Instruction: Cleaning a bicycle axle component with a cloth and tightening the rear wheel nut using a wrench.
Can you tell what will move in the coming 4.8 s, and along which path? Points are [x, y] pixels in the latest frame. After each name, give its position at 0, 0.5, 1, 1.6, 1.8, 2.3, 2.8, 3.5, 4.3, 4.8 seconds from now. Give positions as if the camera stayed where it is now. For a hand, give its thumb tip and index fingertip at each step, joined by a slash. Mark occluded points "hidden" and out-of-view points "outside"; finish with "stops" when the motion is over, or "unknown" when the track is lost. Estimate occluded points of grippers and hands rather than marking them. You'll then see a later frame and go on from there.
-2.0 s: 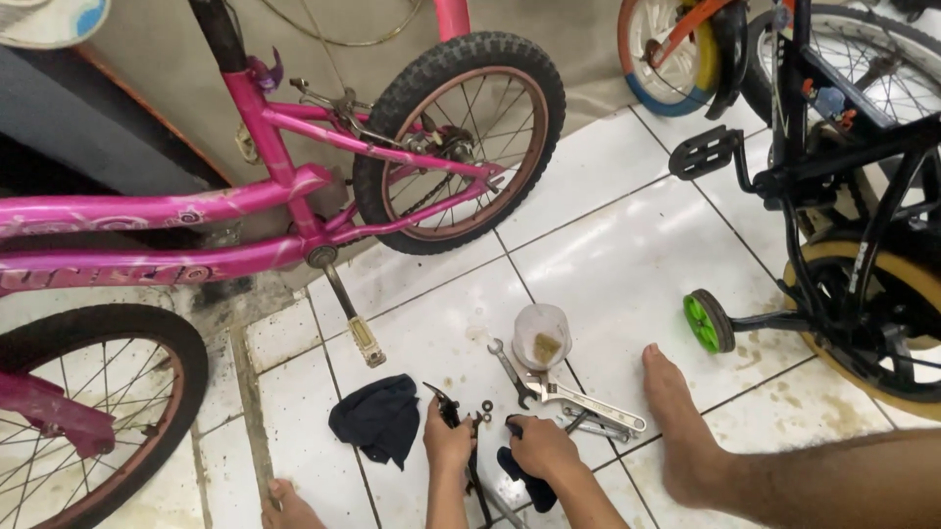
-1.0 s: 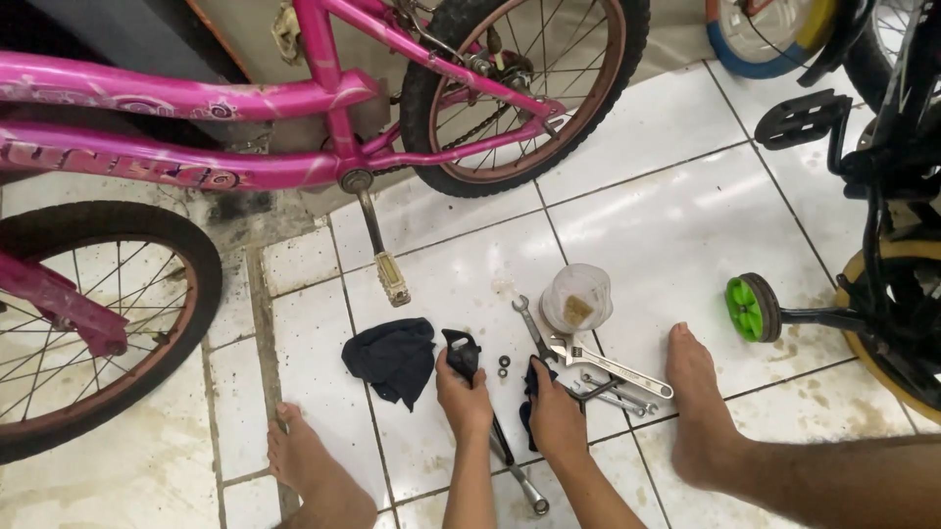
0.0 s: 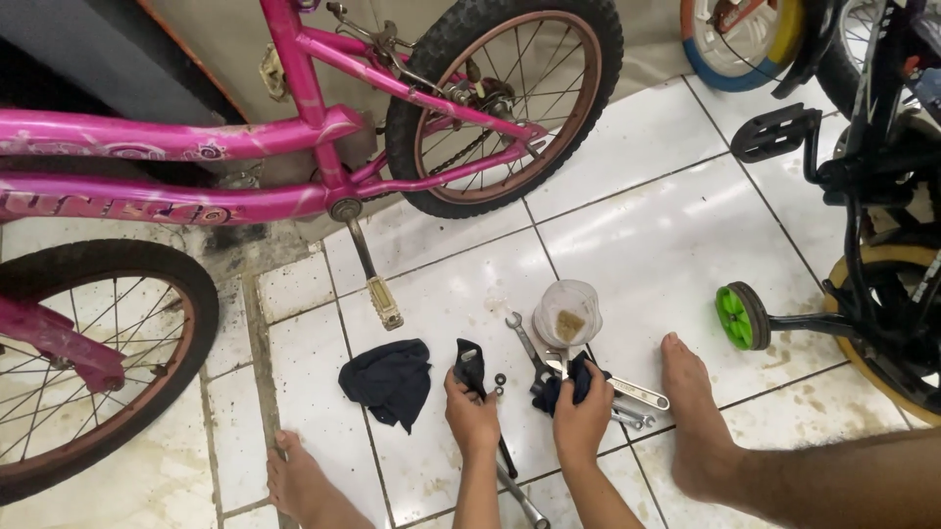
pink child's bicycle: [324, 140] [324, 140] [324, 140] [324, 140] [324, 140] [324, 140] [317, 149] [315, 153] [319, 170] [318, 173]
black metal kickstand: [479, 389] [480, 392] [484, 382] [481, 378] [490, 365] stops
navy blue cloth: [563, 386] [558, 394] [559, 387] [561, 380] [570, 315] stops
left hand: [495, 397]/[455, 370] [492, 391]/[452, 373] [500, 389]/[456, 371] [492, 368]/[454, 344] [469, 329]/[440, 301] [352, 224]/[333, 181] [211, 149]/[199, 88] [256, 186]/[213, 129] [256, 202]/[224, 155] [227, 210]/[212, 182]
right hand: [569, 384]/[584, 364] [560, 394]/[574, 374] [556, 379]/[577, 368] [507, 404]/[552, 365] [506, 392]/[534, 378] [511, 365]/[523, 351] [467, 239]/[489, 222] [469, 130]/[475, 118] [462, 145]/[477, 136] [464, 150]/[477, 146]

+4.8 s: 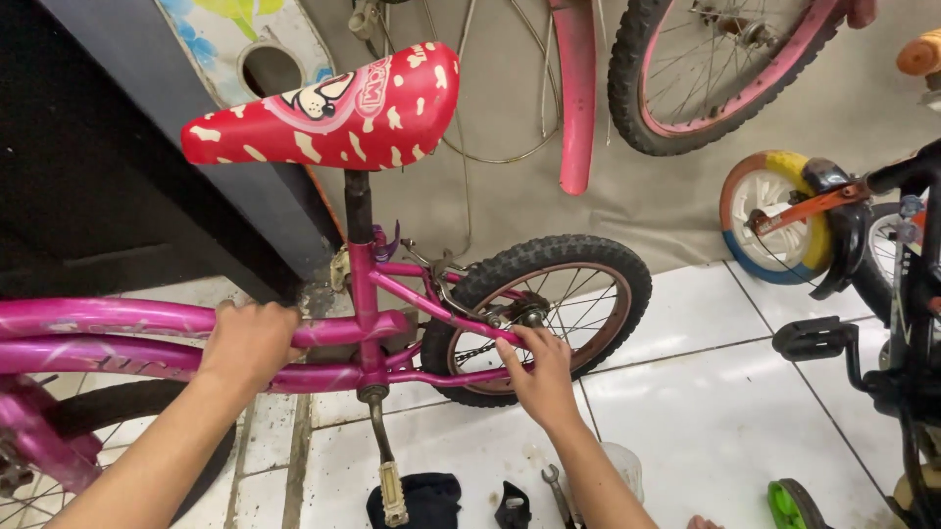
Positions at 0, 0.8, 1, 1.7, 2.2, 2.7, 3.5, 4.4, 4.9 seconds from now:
pink child's bicycle: [369, 332] [376, 348] [381, 348] [380, 338] [367, 334] [353, 334] [349, 332] [351, 326] [352, 323]
clear plastic grease cup: [620, 473] [620, 473] [620, 473] [586, 446] [631, 458] [676, 462] stops
silver adjustable wrench: outside outside outside outside outside outside [605, 519] outside outside
left hand: [287, 355]/[281, 331] [315, 379]/[278, 352] [313, 373]/[284, 353] [311, 360]/[289, 345] [302, 359]/[276, 347] [286, 357]/[284, 342] [288, 360]/[292, 342] unknown
right hand: [496, 343]/[510, 332] [511, 366]/[516, 341] [520, 371]/[525, 339] [584, 470]/[593, 415] [634, 485]/[633, 426] [628, 469]/[644, 426] outside outside outside

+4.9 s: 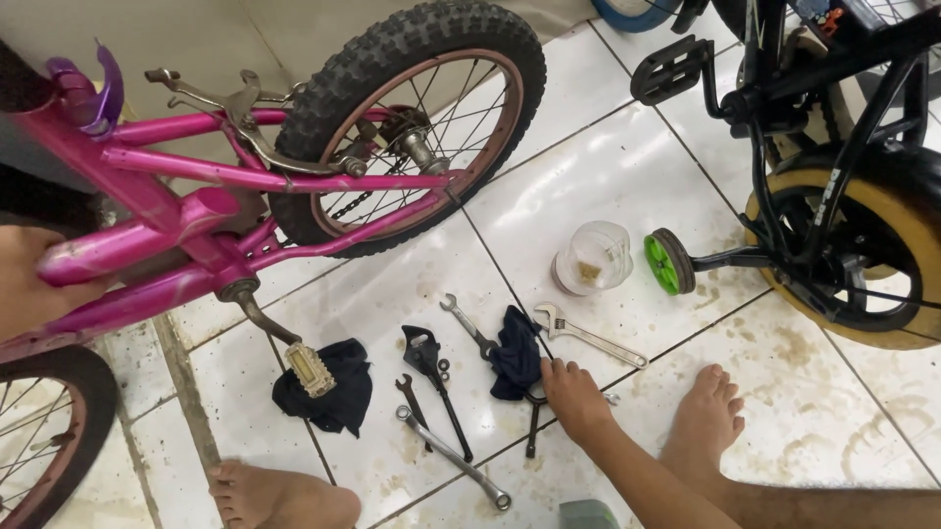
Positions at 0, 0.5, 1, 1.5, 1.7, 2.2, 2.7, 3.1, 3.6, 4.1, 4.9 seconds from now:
pink child's bicycle: [184, 228] [203, 233] [197, 225] [203, 231] [203, 232] [189, 229] [200, 233] [196, 233] [182, 238] stops
navy blue cloth: [515, 356] [515, 356] [515, 356] [515, 356] [528, 357] [511, 397] [488, 441] [461, 442] stops
black Y-shaped socket wrench: [537, 403] [581, 413] [614, 345] [603, 327] stops
silver open-end wrench: [468, 325] [468, 325] [468, 325] [468, 325] [468, 325] [468, 325] [468, 325] [454, 327] [453, 335] [385, 400] [395, 392]
left hand: [99, 290]/[82, 262] [121, 285]/[65, 277] [105, 294]/[52, 283] [109, 300]/[56, 294] [107, 300]/[53, 293] [106, 294]/[41, 293] [108, 299]/[45, 292] [97, 300]/[34, 293] [75, 298]/[7, 294] [81, 296]/[14, 293] [83, 292]/[3, 294]
right hand: [564, 391]/[553, 365] [606, 415]/[589, 415] [634, 371]/[630, 367] [584, 354]/[590, 319] [538, 373]/[540, 335] [529, 398]/[526, 383] [492, 402]/[497, 391] [472, 358]/[484, 332] [468, 353]/[487, 349] [412, 435]/[421, 408] [429, 425]/[423, 411]

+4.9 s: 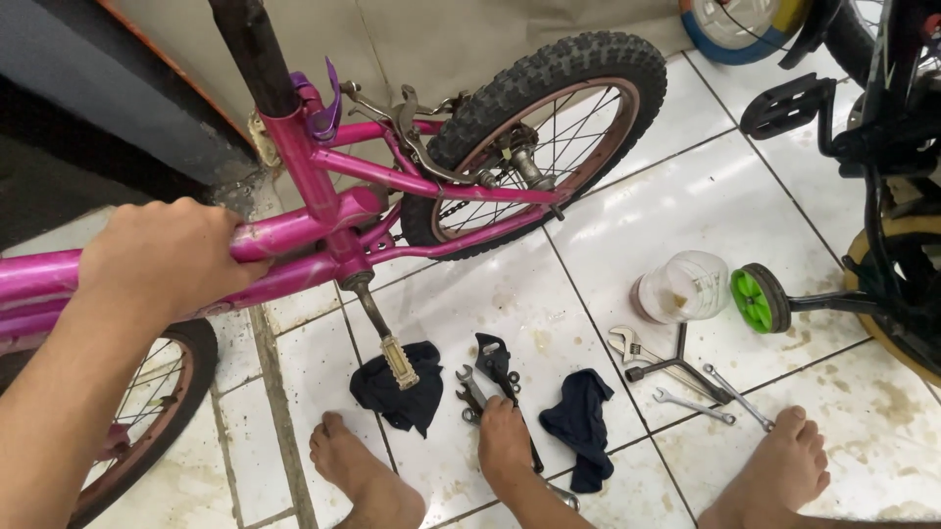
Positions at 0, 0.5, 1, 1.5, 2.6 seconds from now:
pink child's bicycle: [335, 223] [344, 223] [344, 223] [339, 225] [356, 252]
silver open-end wrench: [475, 391] [497, 389] [572, 354] [654, 350] [630, 318]
dark open-end wrench: [470, 406] [489, 406] [569, 379] [647, 365] [680, 398]
long silver ring wrench: [537, 478] [520, 446] [619, 445] [730, 408] [726, 400]
left hand: [259, 263]/[202, 258] [265, 260]/[212, 255] [268, 267]/[217, 259] [265, 265]/[220, 253] [270, 293]/[238, 277]
right hand: [498, 428]/[494, 414] [503, 431]/[507, 431] [582, 405]/[581, 402] [669, 390]/[674, 386] [456, 375]/[457, 356]

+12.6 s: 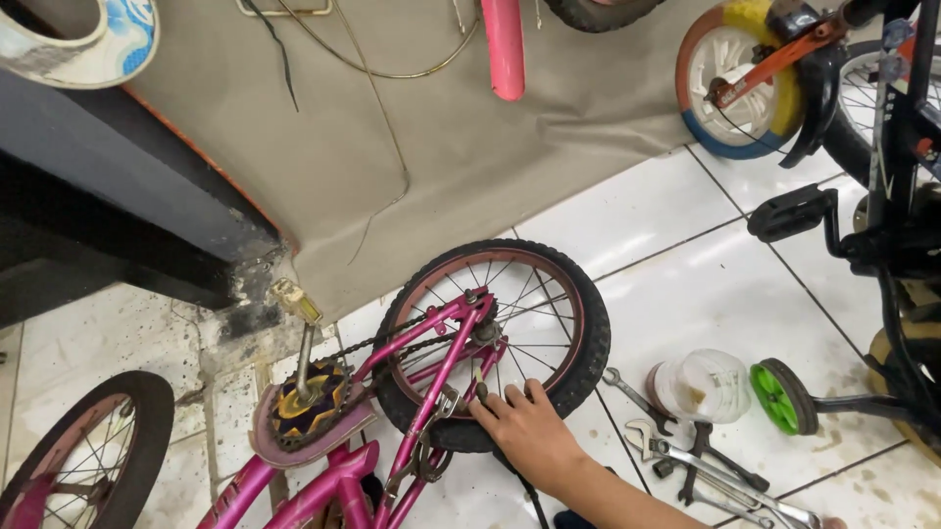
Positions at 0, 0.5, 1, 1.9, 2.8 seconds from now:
pink child's bicycle: [346, 473] [330, 482] [332, 482] [341, 482] [338, 494]
right hand: [501, 425]/[479, 396] [450, 506]/[463, 495] [427, 454]/[407, 499] [373, 524]/outside outside

